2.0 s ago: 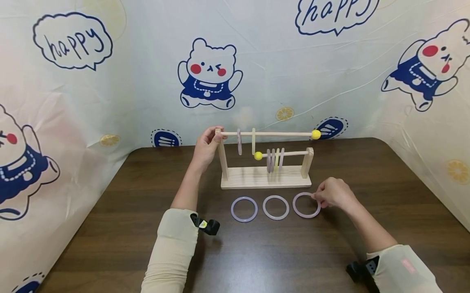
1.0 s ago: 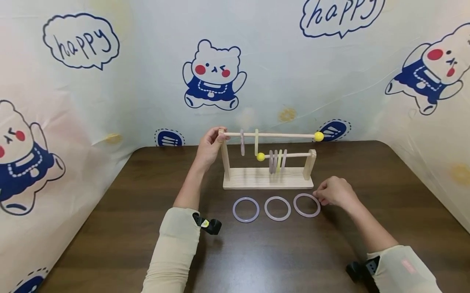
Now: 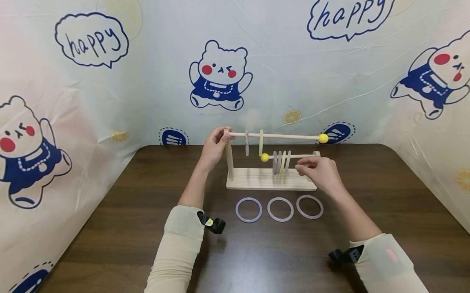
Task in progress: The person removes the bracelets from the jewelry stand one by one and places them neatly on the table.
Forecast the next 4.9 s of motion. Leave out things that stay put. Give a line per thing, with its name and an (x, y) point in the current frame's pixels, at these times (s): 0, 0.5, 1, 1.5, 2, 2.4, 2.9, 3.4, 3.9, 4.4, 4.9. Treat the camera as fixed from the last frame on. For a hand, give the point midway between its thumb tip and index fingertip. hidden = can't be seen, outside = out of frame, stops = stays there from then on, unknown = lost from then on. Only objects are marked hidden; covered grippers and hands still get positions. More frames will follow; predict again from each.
yellow-green bangle: (261, 143) (261, 143) (261, 143) (261, 143) (261, 143) (262, 142) (263, 140) (269, 137) (275, 137) (282, 136) (291, 138)
right hand: (291, 166) (285, 158) (274, 154) (261, 149) (254, 150) (254, 149) (256, 147) (263, 145) (270, 145) (277, 144) (285, 146)

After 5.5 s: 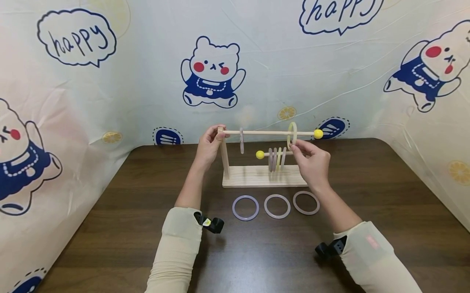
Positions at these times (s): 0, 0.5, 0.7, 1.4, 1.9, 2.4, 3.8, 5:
yellow-green bangle: (292, 136) (299, 134) (302, 134) (308, 135) (314, 134) (318, 135) (336, 140) (341, 168)
right hand: (287, 143) (294, 142) (296, 142) (303, 143) (307, 141) (312, 142) (339, 144) (347, 169)

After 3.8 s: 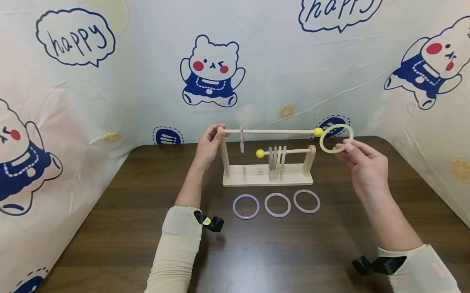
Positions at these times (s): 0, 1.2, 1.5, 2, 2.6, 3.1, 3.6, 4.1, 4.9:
yellow-green bangle: (336, 138) (341, 166) (341, 173) (338, 183) (338, 189) (336, 193) (334, 196) stops
right hand: (339, 142) (347, 168) (347, 174) (342, 184) (341, 190) unknown

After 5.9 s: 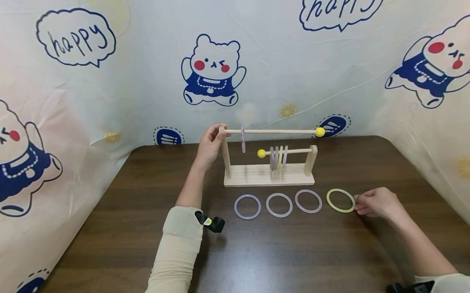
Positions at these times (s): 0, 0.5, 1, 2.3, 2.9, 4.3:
right hand: (349, 201) (341, 198) (331, 191) (295, 168) (278, 161) (237, 143)

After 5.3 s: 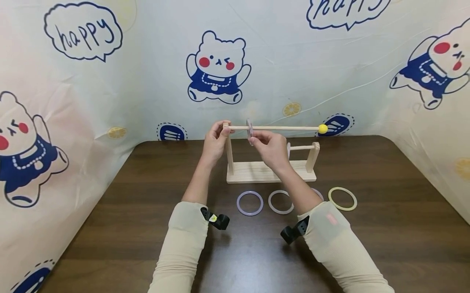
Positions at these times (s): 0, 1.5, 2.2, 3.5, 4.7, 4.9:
pale lilac bangle: (250, 132) (267, 132) (280, 131) (297, 130) (310, 129) (314, 130)
right hand: (243, 136) (260, 137) (274, 134) (293, 134) (310, 134) (313, 134)

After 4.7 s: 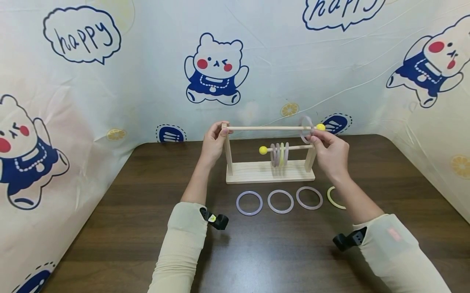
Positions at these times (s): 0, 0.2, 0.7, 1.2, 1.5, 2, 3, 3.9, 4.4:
pale lilac bangle: (305, 129) (310, 130) (320, 130) (326, 130) (331, 131) (337, 136) (353, 152) (362, 166) (367, 179)
right hand: (305, 134) (308, 135) (318, 134) (324, 133) (329, 134) (338, 138) (354, 153) (365, 166) (368, 177)

